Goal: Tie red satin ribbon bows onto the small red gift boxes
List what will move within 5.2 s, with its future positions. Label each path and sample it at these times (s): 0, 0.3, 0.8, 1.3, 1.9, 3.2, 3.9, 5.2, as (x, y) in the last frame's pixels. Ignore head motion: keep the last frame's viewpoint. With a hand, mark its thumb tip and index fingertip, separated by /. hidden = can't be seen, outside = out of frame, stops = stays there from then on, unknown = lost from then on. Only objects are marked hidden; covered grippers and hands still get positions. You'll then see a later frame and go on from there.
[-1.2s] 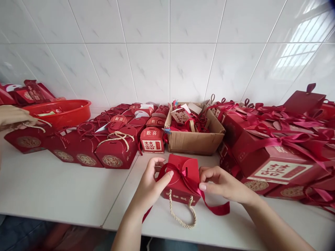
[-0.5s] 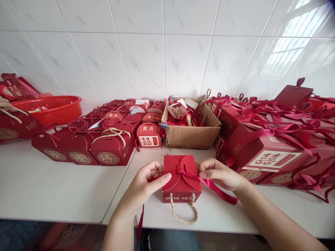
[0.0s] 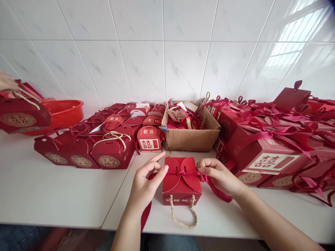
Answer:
small red gift box with gold rope handles: (181, 181) (184, 183) (182, 185) (183, 184) (177, 184) (206, 195) (201, 193) (202, 198)
red satin ribbon: (183, 173) (184, 174) (182, 173) (183, 174) (177, 174) (210, 168) (199, 171) (198, 169)
left hand: (168, 166)/(162, 179) (168, 165)/(164, 176) (167, 165)/(163, 176) (163, 170)/(152, 184) (159, 169)/(151, 180) (212, 162)/(207, 159) (184, 173)/(177, 180) (194, 177)/(191, 169)
right hand: (198, 170)/(207, 177) (198, 169)/(207, 177) (200, 169)/(206, 178) (202, 171)/(209, 179) (201, 162)/(206, 176) (212, 171)/(207, 164) (207, 171)/(201, 174) (198, 176)/(203, 192)

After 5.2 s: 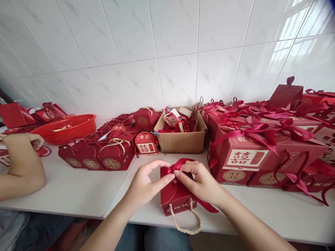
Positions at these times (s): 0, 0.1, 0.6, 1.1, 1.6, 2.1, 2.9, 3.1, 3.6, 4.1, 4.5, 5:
small red gift box with gold rope handles: (177, 191) (178, 191) (179, 191) (180, 190) (179, 189) (178, 192) (170, 201) (170, 205) stops
red satin ribbon: (176, 167) (177, 167) (178, 171) (176, 169) (175, 168) (176, 169) (173, 182) (173, 184) (172, 187) (165, 190) stops
left hand: (173, 173)/(172, 168) (173, 174)/(172, 169) (174, 176)/(171, 180) (172, 175)/(171, 182) (174, 170)/(171, 174) (172, 169)/(170, 173) (168, 180)/(172, 182) (167, 184)/(170, 185) (167, 183)/(170, 187) (159, 178)/(167, 180) (161, 184)/(164, 186) (167, 186)/(161, 190)
right hand: (175, 172)/(180, 186) (176, 172)/(180, 182) (180, 166)/(187, 169) (178, 169)/(183, 166) (176, 176)/(173, 173) (177, 171)/(177, 176) (176, 185)/(173, 186) (183, 182)/(180, 183) (174, 177)/(176, 172) (179, 189)/(161, 195) (180, 192)/(159, 198) (180, 193)/(158, 200)

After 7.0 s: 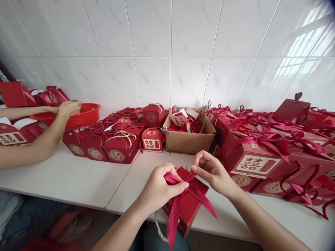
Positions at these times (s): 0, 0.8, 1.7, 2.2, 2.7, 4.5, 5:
small red gift box with gold rope handles: (183, 203) (184, 206) (181, 199) hidden outside hidden hidden
red satin ribbon: (185, 185) (186, 186) (185, 185) hidden outside hidden hidden
left hand: (188, 183)/(178, 184) (186, 181)/(176, 185) (161, 176)/(172, 182) (165, 177)/(172, 182) (169, 181)/(173, 184) unknown
right hand: (192, 166)/(198, 168) (197, 165)/(195, 165) (177, 236)/(204, 192) unknown

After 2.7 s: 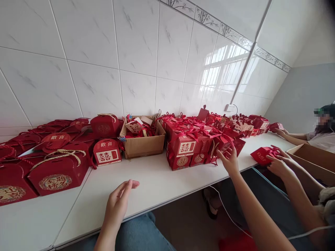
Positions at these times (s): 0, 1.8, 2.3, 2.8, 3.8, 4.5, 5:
small red gift box with gold rope handles: (105, 126) (101, 131) (101, 130) (98, 168) (116, 178) stops
red satin ribbon: hidden hidden hidden hidden hidden (130, 128) (140, 137)
right hand: (217, 150)/(228, 143) (103, 131)/(102, 129) (109, 117)/(110, 122) (107, 111)/(104, 121) (129, 126)/(132, 132) (130, 116)/(130, 121) unknown

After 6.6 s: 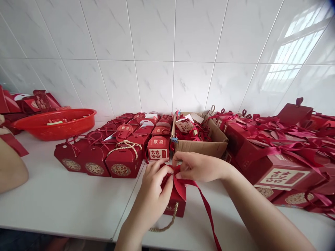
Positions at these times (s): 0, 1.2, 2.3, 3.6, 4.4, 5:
small red gift box with gold rope handles: (174, 192) (170, 189) (179, 195) (181, 192) stops
red satin ribbon: (202, 197) (189, 170) (195, 183) (195, 176) (190, 174) (181, 176)
left hand: (170, 176)/(175, 178) (164, 184)/(161, 179) (158, 177)/(154, 163) (158, 165)/(157, 161) (168, 172)/(156, 186) (163, 173)/(145, 186)
right hand: (178, 177)/(175, 170) (235, 110)/(231, 116) (169, 171)/(173, 176) (208, 180)/(206, 179) (208, 178)/(207, 177) (199, 176)/(203, 183)

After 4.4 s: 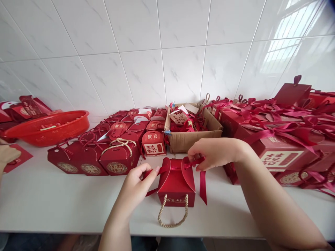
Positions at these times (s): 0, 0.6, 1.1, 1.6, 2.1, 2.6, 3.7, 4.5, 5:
small red gift box with gold rope handles: (177, 182) (176, 183) (176, 184) (175, 184) (175, 183) (175, 184) (181, 193) (178, 197) (174, 194)
red satin ribbon: (183, 166) (173, 169) (174, 169) (174, 169) (172, 167) (174, 167) (177, 169) (175, 174) (171, 174)
left hand: (161, 167)/(150, 181) (155, 168)/(138, 182) (156, 168)/(139, 180) (156, 168)/(138, 181) (153, 163)/(141, 177) (140, 163)/(140, 172) (152, 143)/(148, 132) (163, 127)/(157, 109) (157, 142)/(144, 112)
right hand: (201, 168)/(200, 167) (191, 167)/(196, 174) (195, 171)/(195, 164) (191, 163)/(193, 171) (194, 166)/(207, 168) (204, 151)/(220, 156) (200, 122)/(190, 122) (193, 114)/(193, 114) (191, 120)/(191, 114)

